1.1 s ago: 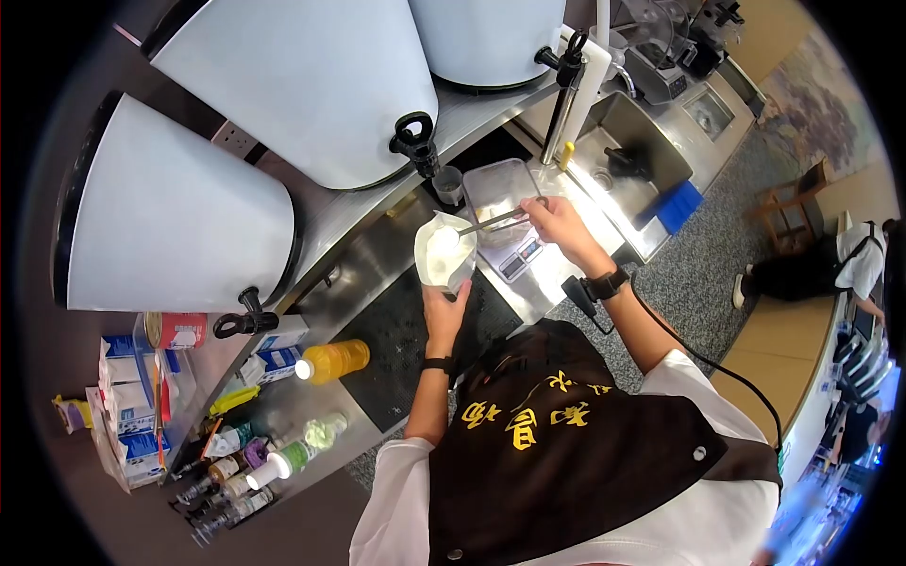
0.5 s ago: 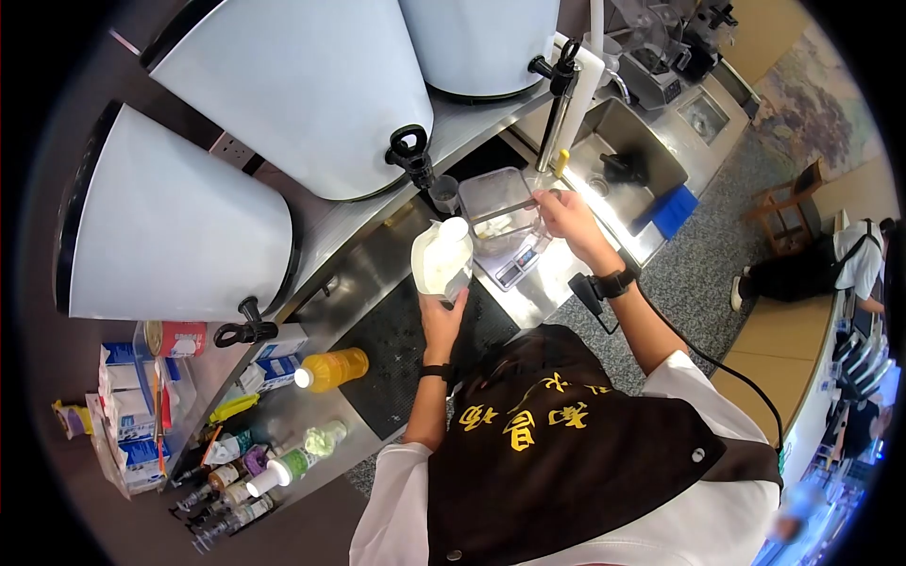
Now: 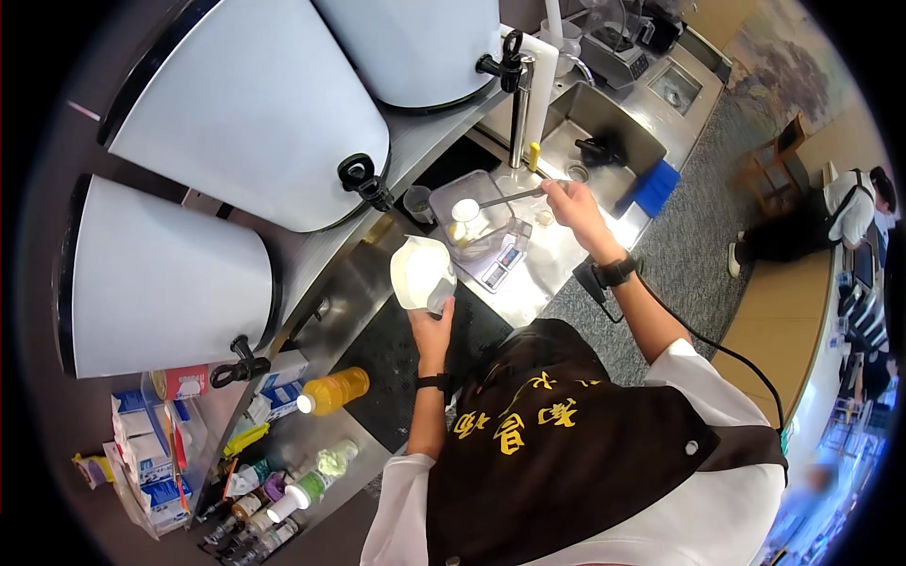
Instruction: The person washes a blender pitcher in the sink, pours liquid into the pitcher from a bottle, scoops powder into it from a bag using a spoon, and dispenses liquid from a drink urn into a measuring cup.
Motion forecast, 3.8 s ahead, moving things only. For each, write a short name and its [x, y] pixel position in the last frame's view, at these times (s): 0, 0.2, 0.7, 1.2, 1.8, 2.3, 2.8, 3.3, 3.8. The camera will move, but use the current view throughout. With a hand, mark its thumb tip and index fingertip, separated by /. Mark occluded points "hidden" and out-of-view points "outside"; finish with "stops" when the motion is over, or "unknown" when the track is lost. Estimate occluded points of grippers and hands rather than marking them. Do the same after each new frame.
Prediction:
white powder bag: [423, 276] [427, 275] [427, 272] [439, 263] [463, 251] stops
long metal spoon: [507, 200] [498, 207] [503, 211] [438, 278] [420, 281] hidden hidden hidden hidden
clear measuring cup: [545, 218] [545, 218] [545, 218] [545, 218] [545, 218] [551, 212] [500, 127] stops
left hand: [450, 296]/[418, 283] [457, 297]/[418, 284] [460, 290]/[425, 284] [461, 292]/[440, 283] [464, 370]/[442, 358] [550, 55]/[520, 16] [528, 48]/[506, 46] [529, 51]/[517, 47] [520, 55]/[500, 58]
right hand: [543, 179]/[538, 196] [527, 208]/[526, 200] [532, 211]/[530, 204] [470, 257]/[475, 248] [564, 222]/[571, 210] [570, 199]/[571, 202] [536, 119]/[539, 118] [527, 109]/[531, 107] [528, 113]/[529, 113]

